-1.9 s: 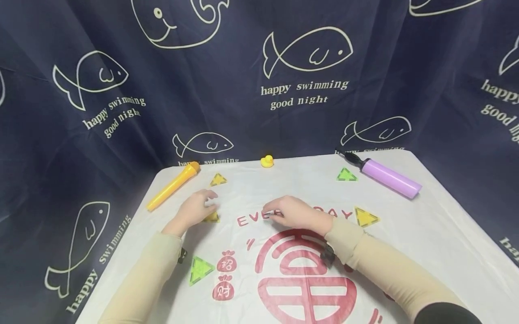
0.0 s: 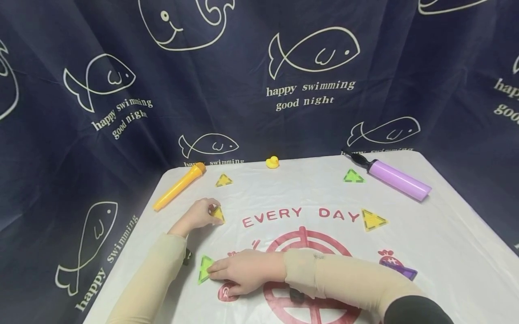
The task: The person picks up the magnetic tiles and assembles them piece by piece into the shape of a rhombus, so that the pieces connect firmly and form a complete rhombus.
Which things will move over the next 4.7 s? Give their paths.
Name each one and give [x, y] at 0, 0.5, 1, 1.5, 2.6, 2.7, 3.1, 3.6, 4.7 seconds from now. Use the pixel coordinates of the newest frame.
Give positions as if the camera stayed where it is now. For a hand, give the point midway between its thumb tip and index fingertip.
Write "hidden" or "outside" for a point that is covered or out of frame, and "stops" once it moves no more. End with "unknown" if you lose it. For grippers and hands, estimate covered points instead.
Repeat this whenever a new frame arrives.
yellow triangular magnetic tile: [218, 214] [218, 214] [218, 213] [223, 212] [240, 205] [243, 205] [250, 201] [264, 200] [277, 201]
green triangular magnetic tile: [205, 268] [228, 255] [252, 238] [271, 226] [287, 215] [287, 215] [287, 213] stops
left hand: [225, 215] [225, 215] [225, 215] [228, 212] [244, 207] [244, 207] [251, 207] [265, 200] [276, 202]
right hand: [222, 287] [244, 273] [266, 256] [283, 244] [298, 232] [298, 232] [297, 229] [294, 216] [293, 212]

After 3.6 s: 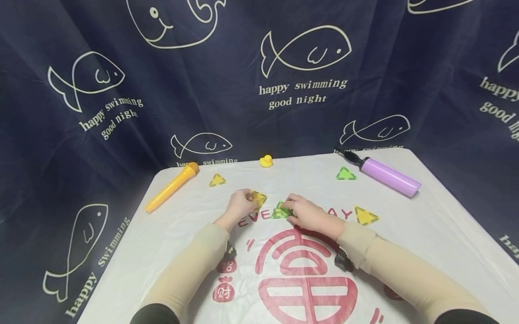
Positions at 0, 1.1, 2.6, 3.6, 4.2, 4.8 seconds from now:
yellow triangular magnetic tile: [259, 199] [271, 200] [274, 201] [274, 200] [273, 199] [276, 197]
left hand: [259, 199] [271, 201] [276, 204] [224, 190] [217, 185] [221, 181]

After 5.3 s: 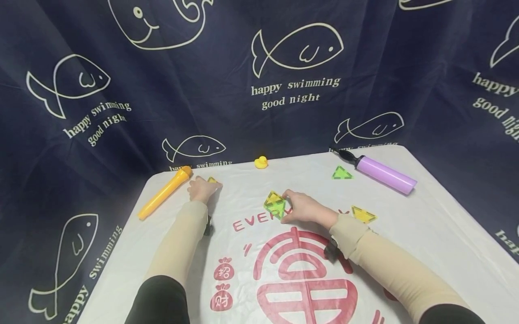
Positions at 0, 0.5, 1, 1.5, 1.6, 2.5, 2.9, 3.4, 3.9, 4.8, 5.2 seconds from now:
yellow triangular magnetic tile: [212, 182] [215, 190] [225, 199] [230, 200] [233, 200] [253, 202] [256, 202] [259, 202] [263, 202] [264, 204] [264, 206]
left hand: [214, 184] [216, 191] [227, 202] [233, 203] [235, 203] [255, 204] [258, 206] [262, 206] [266, 207] [270, 201] [269, 206]

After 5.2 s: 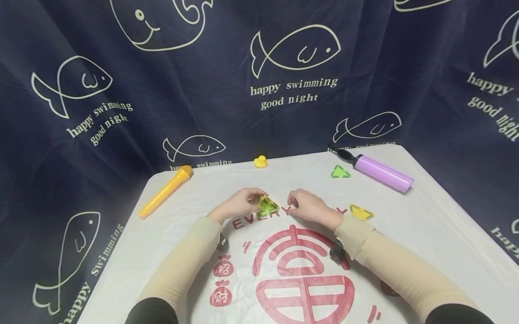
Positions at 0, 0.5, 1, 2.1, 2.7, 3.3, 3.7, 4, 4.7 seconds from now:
yellow triangular magnetic tile: [268, 202] [254, 202] stops
green triangular magnetic tile: [268, 209] [256, 208] stops
yellow triangular magnetic tile: [263, 204] [249, 204] [246, 205] [246, 204] [246, 204] [247, 205] [246, 205] [245, 208] [246, 209]
yellow triangular magnetic tile: [361, 212] [361, 212] hidden [352, 214] [327, 213] [307, 213] stops
left hand: [268, 204] [257, 207] [255, 208] [254, 208] [254, 207] [254, 207] [254, 208] [249, 211] [271, 235]
right hand: [294, 210] [301, 214] [326, 215] [359, 221] [335, 221] [316, 222] [312, 223] [316, 221] [348, 233]

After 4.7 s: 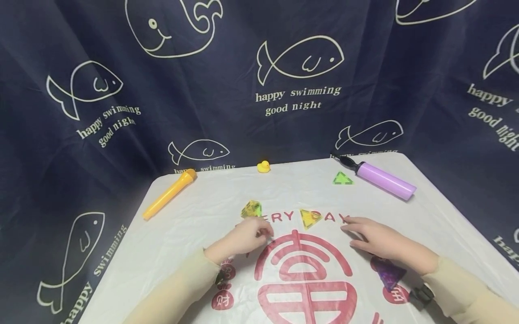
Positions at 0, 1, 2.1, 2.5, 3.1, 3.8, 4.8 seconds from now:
purple triangular magnetic tile: [389, 274] [385, 268] [367, 247] [350, 229] [335, 216] [319, 205] [309, 209]
left hand: [274, 238] [311, 236] [307, 237] [303, 236] stops
right hand: [350, 238] [379, 270] [364, 252] [349, 234] [333, 221] [325, 205] [316, 210]

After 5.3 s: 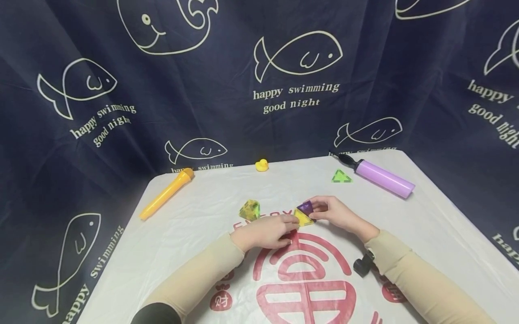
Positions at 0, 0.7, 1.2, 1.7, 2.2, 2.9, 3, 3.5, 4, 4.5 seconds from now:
yellow triangular magnetic tile: [302, 219] [304, 219] [304, 223] [304, 226] [302, 210] [301, 204] stops
purple triangular magnetic tile: [306, 208] [306, 209] [306, 213] [305, 214] [300, 200] [298, 193] stops
green triangular magnetic tile: [341, 177] [341, 177] [341, 177] [339, 176] [334, 190] [329, 205] [329, 205] [329, 205] [325, 205] [314, 204]
left hand: [300, 235] [301, 232] [302, 240] [303, 245] [312, 233] [313, 224] stops
right hand: [312, 212] [315, 213] [337, 197] [342, 187] [341, 203] [337, 218] [337, 215] [335, 209] [329, 208] [319, 206]

